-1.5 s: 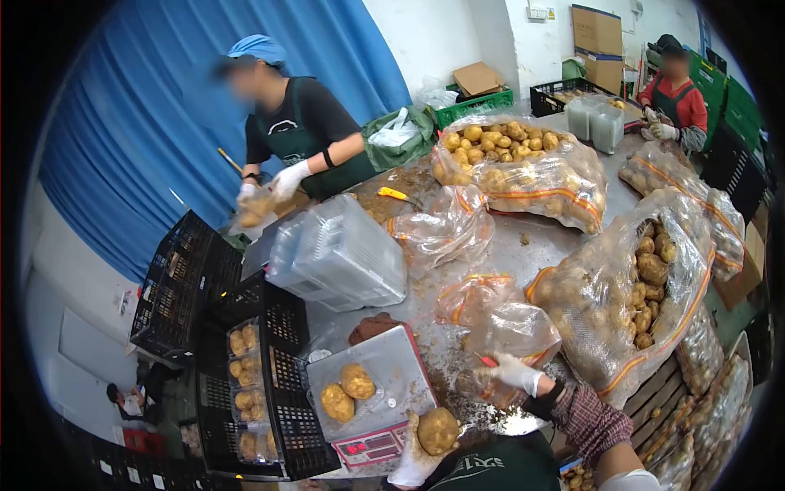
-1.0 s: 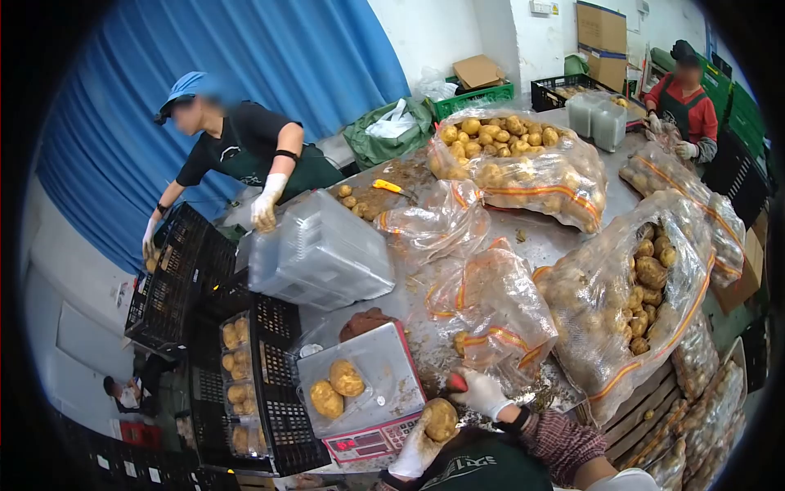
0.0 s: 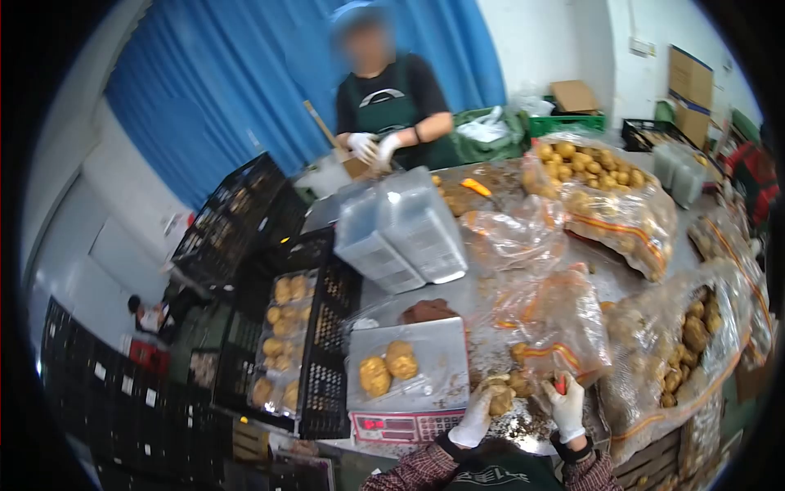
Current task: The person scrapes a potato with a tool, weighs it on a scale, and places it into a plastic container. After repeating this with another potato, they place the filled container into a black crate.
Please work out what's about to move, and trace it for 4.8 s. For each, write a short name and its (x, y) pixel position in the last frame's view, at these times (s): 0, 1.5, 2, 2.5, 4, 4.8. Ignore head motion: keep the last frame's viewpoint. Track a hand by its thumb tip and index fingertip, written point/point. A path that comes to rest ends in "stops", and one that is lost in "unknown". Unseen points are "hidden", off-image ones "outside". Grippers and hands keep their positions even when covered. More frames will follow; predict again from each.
red-handled knife: (561, 381) (695, 335) (674, 384) (568, 407) (555, 403) (553, 404)
small brown potato: (497, 396) hidden (485, 371) stops
large oblong potato: hidden hidden (650, 387) (530, 412) (495, 402) (494, 404)
left hand: (497, 387)/(506, 378) (563, 416)/(567, 396) (612, 419)/(616, 378) (539, 436)/(533, 391) (515, 425)/(488, 381) (509, 426)/(489, 380)
right hand: (542, 386)/(550, 377) (696, 345)/(699, 337) (648, 407)/(653, 374) (540, 424)/(557, 387) (534, 402)/(547, 384) (540, 413)/(558, 397)

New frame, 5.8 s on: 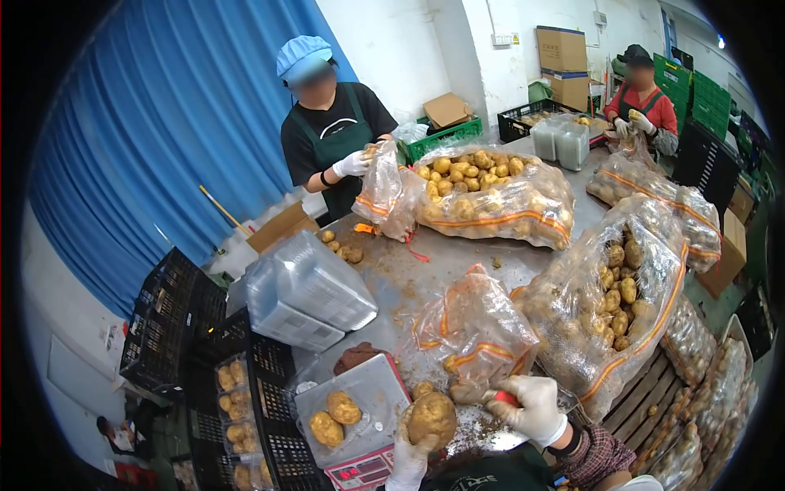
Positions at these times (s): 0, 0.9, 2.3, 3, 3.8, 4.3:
red-handled knife: (498, 398) (475, 401) (470, 395) (463, 418) (461, 417) (461, 401)
left hand: (436, 434)/(423, 403) (408, 409)/(428, 396) (400, 409)/(425, 394) (392, 409)/(428, 396) stops
right hand: (486, 407)/(493, 390) (460, 422)/(482, 409) (458, 416)/(479, 406) (455, 419)/(475, 406) (456, 417)/(476, 406) (462, 398)/(483, 390)

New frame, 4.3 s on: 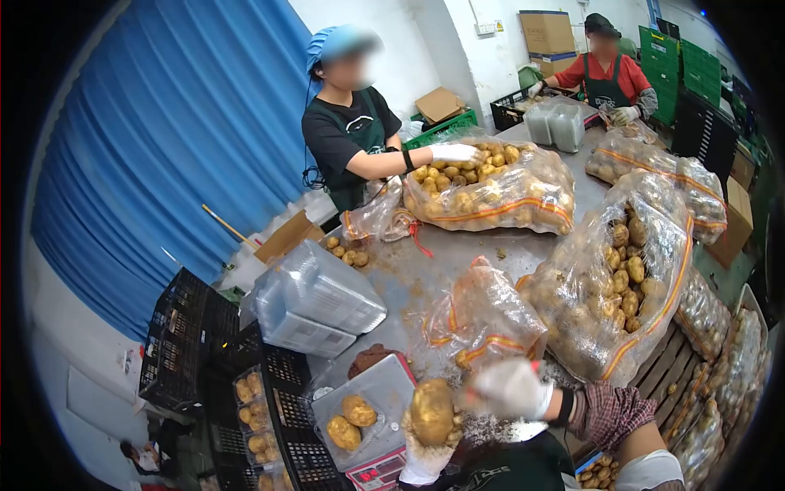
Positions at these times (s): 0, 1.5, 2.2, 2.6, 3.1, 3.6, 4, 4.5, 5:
red-handled knife: (470, 396) (472, 418) (468, 425) (465, 403) (465, 389) (469, 388) (463, 410) (463, 397) (465, 402)
left hand: (398, 413)/(440, 396) (398, 417)/(433, 397) (396, 415)/(429, 394) (394, 407)/(423, 391) (400, 410)/(418, 393) (400, 413)/(415, 393) (399, 410)/(419, 392) (388, 408)/(422, 390) (395, 413)/(437, 395)
right hand: (470, 393)/(491, 383) (465, 422)/(487, 414) (461, 425)/(482, 414) (457, 421)/(480, 409) (457, 396)/(481, 387) (459, 400)/(484, 393) (453, 415)/(479, 402) (453, 397)/(480, 386) (454, 413)/(471, 397)

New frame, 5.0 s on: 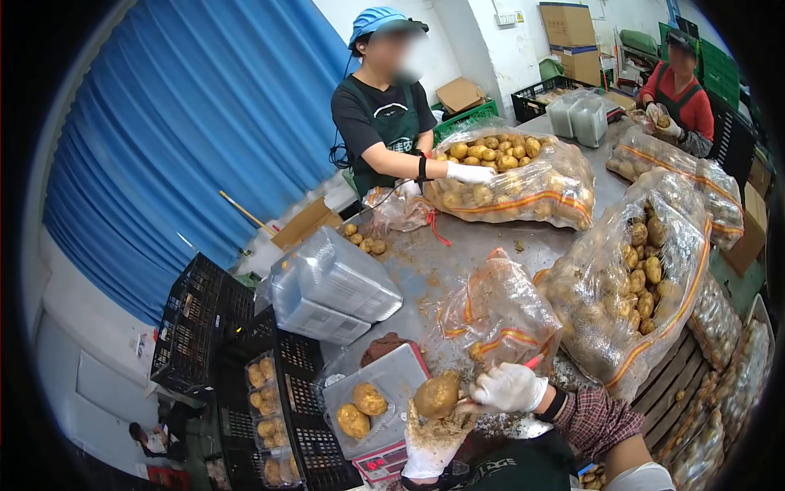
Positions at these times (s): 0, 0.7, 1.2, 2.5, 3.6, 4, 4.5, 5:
large oblong potato: (437, 395) (439, 403) (441, 400) (428, 388) (351, 419) stops
oval yellow potato: (353, 421) (353, 421) (353, 421) (353, 421) (417, 409) (447, 337) (432, 326) (432, 326)
left hand: (405, 404)/(449, 388) (402, 402)/(442, 382) (414, 404)/(439, 386) (367, 425)/(355, 411) (363, 456)/(364, 438) (328, 443)/(302, 431) (358, 432)/(333, 418) (342, 445)/(346, 438)
right hand: (464, 407)/(482, 392) (473, 399)/(494, 392) (464, 410)/(491, 398) (403, 397)/(404, 375) (389, 436)/(375, 399) (425, 366)/(412, 342) (363, 399)/(349, 380) (382, 398)/(370, 382)

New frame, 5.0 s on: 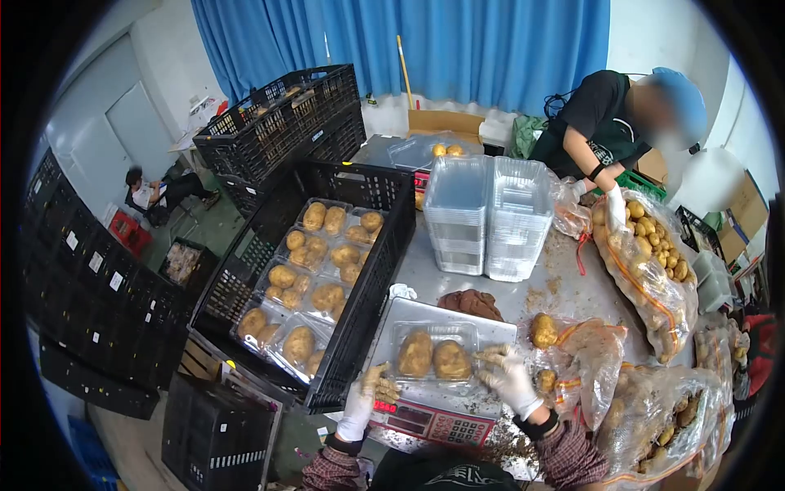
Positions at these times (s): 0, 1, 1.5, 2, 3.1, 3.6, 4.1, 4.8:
large oblong potato: (415, 354) (236, 184) (153, 254) (286, 185) (320, 210) stops
round yellow potato: (450, 360) (271, 211) (167, 270) (307, 193) (335, 218) stops
clear plastic clamshell container: (434, 354) (253, 196) (163, 260) (293, 187) (325, 213) stops
clear plastic clamshell container: hidden hidden hidden hidden (522, 207) (504, 207) (452, 369) (456, 364)
left hand: (383, 376)/(388, 368) (231, 211)/(257, 190) (151, 269)/(169, 256) (288, 186)/(300, 183) (448, 245)/(463, 227) (490, 330)/(479, 295) (422, 362)/(413, 342) (432, 390)/(406, 355)
right hand: (478, 367)/(480, 344) (307, 269)/(303, 256) (276, 361)/(277, 357) (461, 208)/(461, 201) (524, 224)/(525, 224) (519, 248)/(524, 244) (540, 322)/(545, 318) (557, 339)/(563, 319)

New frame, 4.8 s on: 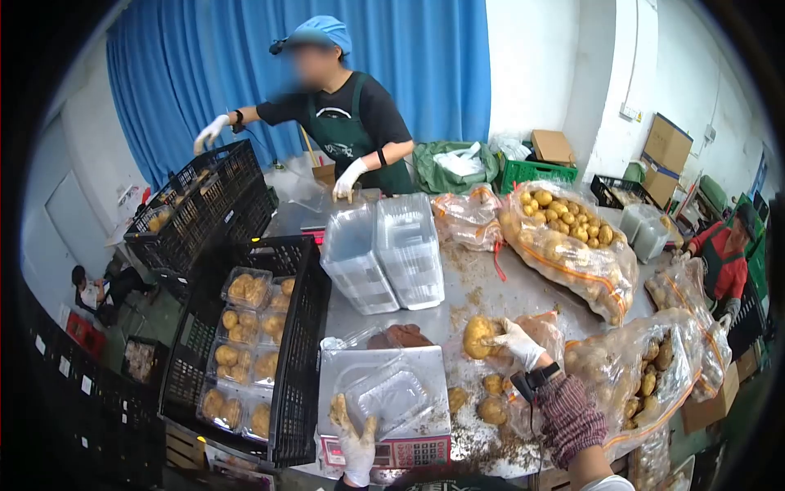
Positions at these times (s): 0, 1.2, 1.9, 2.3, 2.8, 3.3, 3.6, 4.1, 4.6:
oval yellow potato: (481, 338) (372, 409) (391, 400) stops
medium brown potato: (493, 410) (516, 399) (490, 424) stops
large yellow-brown potato: hidden hidden hidden hidden hidden (618, 399) (633, 394) (542, 425) (506, 415)
left hand: (376, 423)/(341, 398) (392, 424)/(377, 395) (494, 463)/(498, 446) (508, 462)/(510, 444) (568, 456)/(571, 440) (606, 395)/(605, 372) (629, 420)/(625, 377) (565, 418)/(555, 406) (528, 419)/(515, 395)
right hand: (480, 346)/(482, 326) (525, 404)/(512, 399) (492, 435)/(502, 418) (646, 393)/(645, 387) (637, 393)/(638, 378) (626, 365)/(628, 351) (656, 391)/(644, 379) (575, 412)/(565, 408) (529, 441)/(537, 409)

